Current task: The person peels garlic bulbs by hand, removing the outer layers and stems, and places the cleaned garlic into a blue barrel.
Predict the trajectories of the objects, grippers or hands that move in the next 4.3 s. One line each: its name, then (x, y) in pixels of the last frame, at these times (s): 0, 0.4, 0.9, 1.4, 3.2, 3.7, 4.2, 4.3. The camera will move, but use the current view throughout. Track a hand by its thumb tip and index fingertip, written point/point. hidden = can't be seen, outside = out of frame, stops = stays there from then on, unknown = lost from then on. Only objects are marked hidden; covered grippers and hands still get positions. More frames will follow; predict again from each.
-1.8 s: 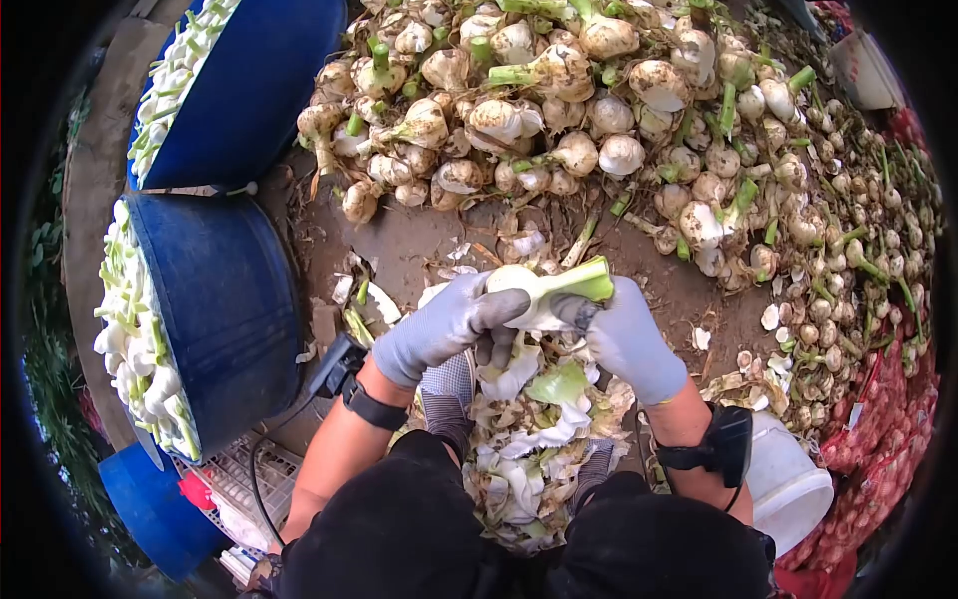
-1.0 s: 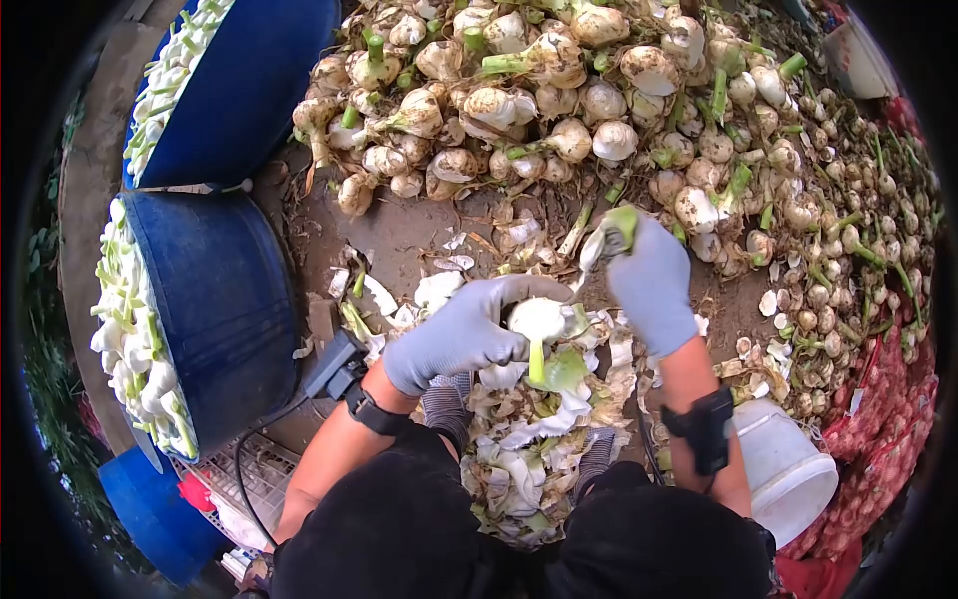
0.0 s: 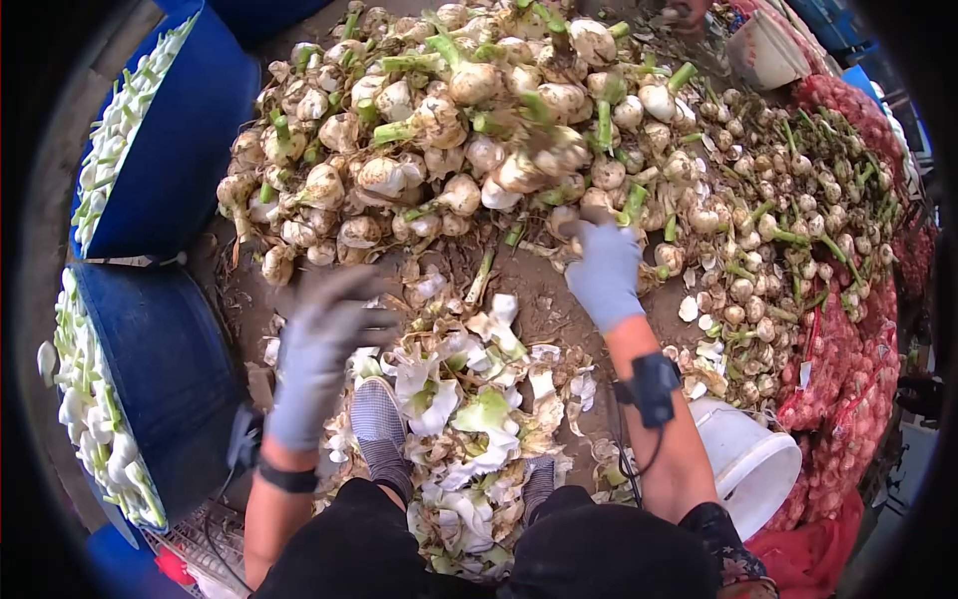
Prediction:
garlic bulb with dirty skin: (596, 228) (426, 327) (435, 356) (420, 337) (203, 221) hidden hidden hidden
garlic bulb with green stem: hidden hidden (544, 324) (544, 324) (544, 324) (507, 328) (475, 332) (466, 353)
left hand: (339, 306)/(363, 272) (436, 344)/(439, 295) (449, 382)/(440, 318) (428, 354)/(410, 283) (206, 222)/(215, 186) (186, 370)/(165, 334) (438, 368)/(407, 263) (458, 383)/(421, 272)
right hand: (586, 260)/(571, 222) (500, 327)/(483, 289) (465, 324)/(453, 336) (465, 335)/(461, 340) (444, 460)/(424, 439) (553, 330)/(546, 304) (509, 326)/(489, 316) (479, 342)/(464, 342)

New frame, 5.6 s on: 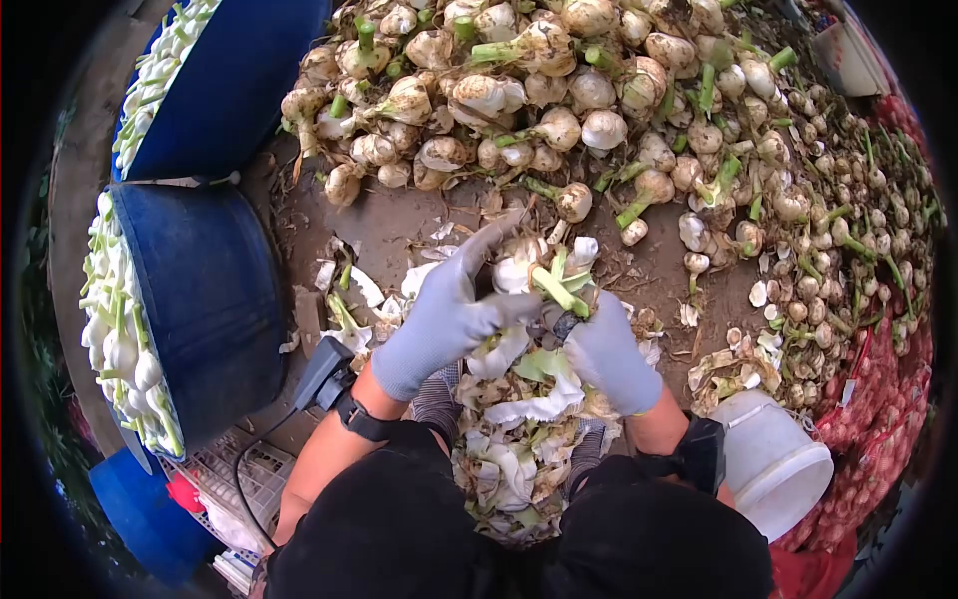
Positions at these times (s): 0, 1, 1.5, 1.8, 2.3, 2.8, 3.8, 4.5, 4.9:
garlic bulb with green stem: (519, 273) (529, 287) (513, 290) (498, 294) (509, 270) hidden hidden hidden hidden
garlic bulb with green stem: hidden (617, 373) (617, 373) (617, 373) (617, 373) (617, 373) (549, 305) (515, 284) (523, 296)
left hand: (519, 275)/(501, 214) (508, 298)/(531, 245) (509, 287)/(504, 271) (529, 320)/(522, 252) (472, 258)/(502, 228) (569, 281)/(568, 209) (560, 334)/(557, 260) (526, 297)/(522, 247) (537, 322)/(539, 266)
right hand: (542, 307)/(533, 298) (564, 301)/(553, 294) (613, 253)/(618, 251) (532, 299)/(526, 273) (611, 262)/(613, 216) (632, 380)/(626, 360) (563, 286)/(547, 279) (565, 277)/(541, 257) (556, 299)/(541, 309)

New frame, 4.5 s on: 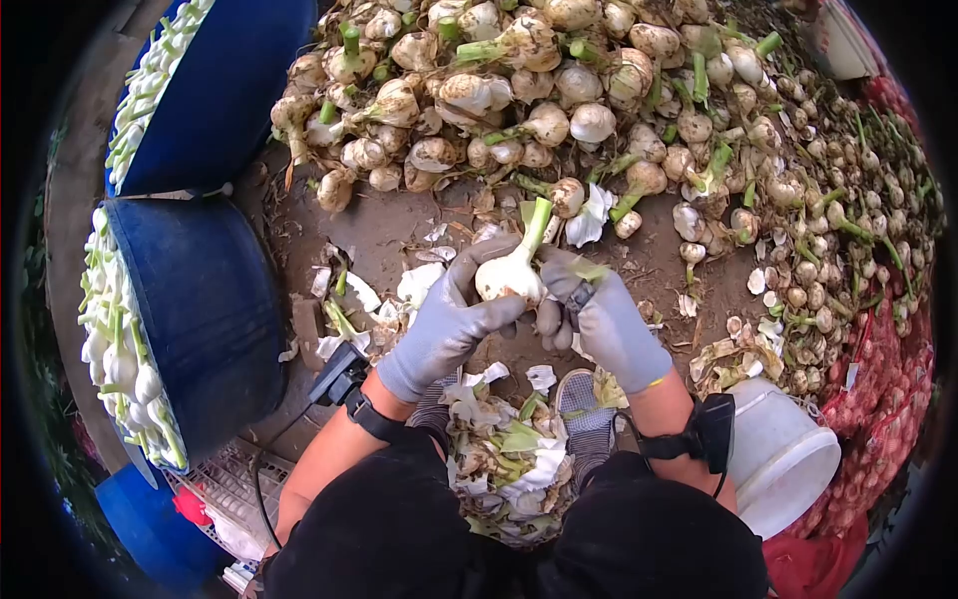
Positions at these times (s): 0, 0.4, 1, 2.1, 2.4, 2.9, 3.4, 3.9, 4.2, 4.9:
garlic bulb with green stem: (509, 280) (517, 291) (519, 296) (524, 304) (524, 323) (518, 305) (509, 272) (507, 280) (233, 145) hidden
left hand: (521, 293)/(514, 244) (533, 317)/(533, 262) (532, 309)/(522, 249) (545, 345)/(533, 261) (526, 364)/(535, 262) (510, 338)/(528, 271) (518, 288)/(516, 230) (492, 291)/(508, 217) (186, 180)/(256, 105) (607, 311)/(619, 268)
right hand: (559, 272)/(535, 253) (551, 294)/(536, 305) (561, 271)/(558, 251) (599, 251)/(592, 217) (560, 313)/(543, 290) (563, 318)/(555, 294) (558, 314)/(548, 285) (540, 276)/(528, 275) (562, 306)/(549, 283) (674, 282)/(527, 293)

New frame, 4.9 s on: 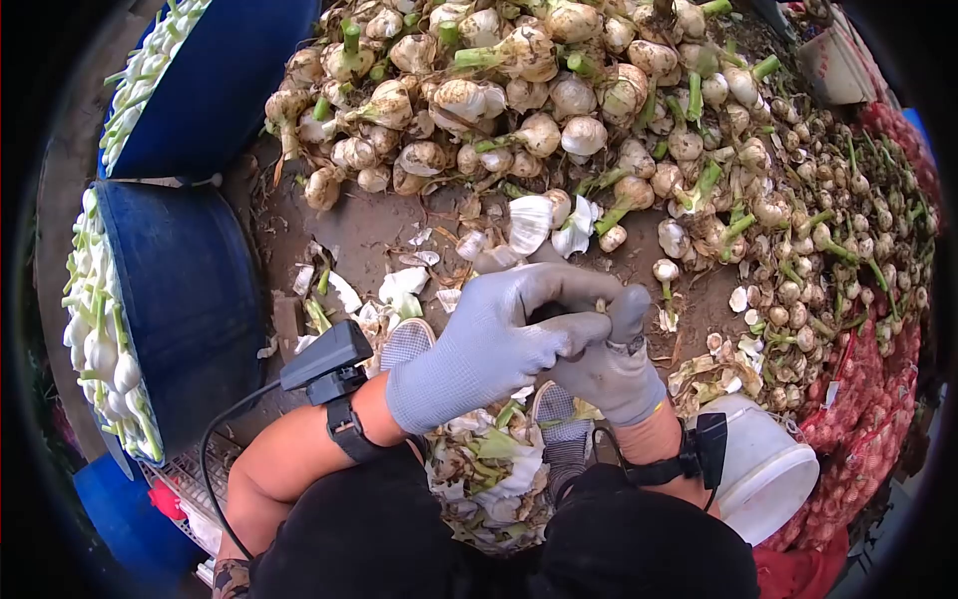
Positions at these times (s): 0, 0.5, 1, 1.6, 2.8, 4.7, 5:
small garlic bulb with green stem: (555, 207) (555, 207) (555, 207) (564, 217) (489, 261) (146, 28) hidden
garlic bulb with thick green stem: hidden hidden hidden hidden (632, 284) (632, 284) (702, 336)
left hand: (589, 324)/(603, 282) (503, 243)/(519, 243) (563, 389)/(558, 350) (518, 279)/(503, 245) (484, 263)/(481, 216) (116, 170)/(177, 92) (535, 300)/(540, 248)
right hand: (658, 298)/(510, 302) (547, 378)/(483, 270) (516, 377)/(547, 238) (554, 236)/(546, 207) (528, 279)/(517, 262) (638, 345)/(619, 317) (686, 338)/(683, 327)

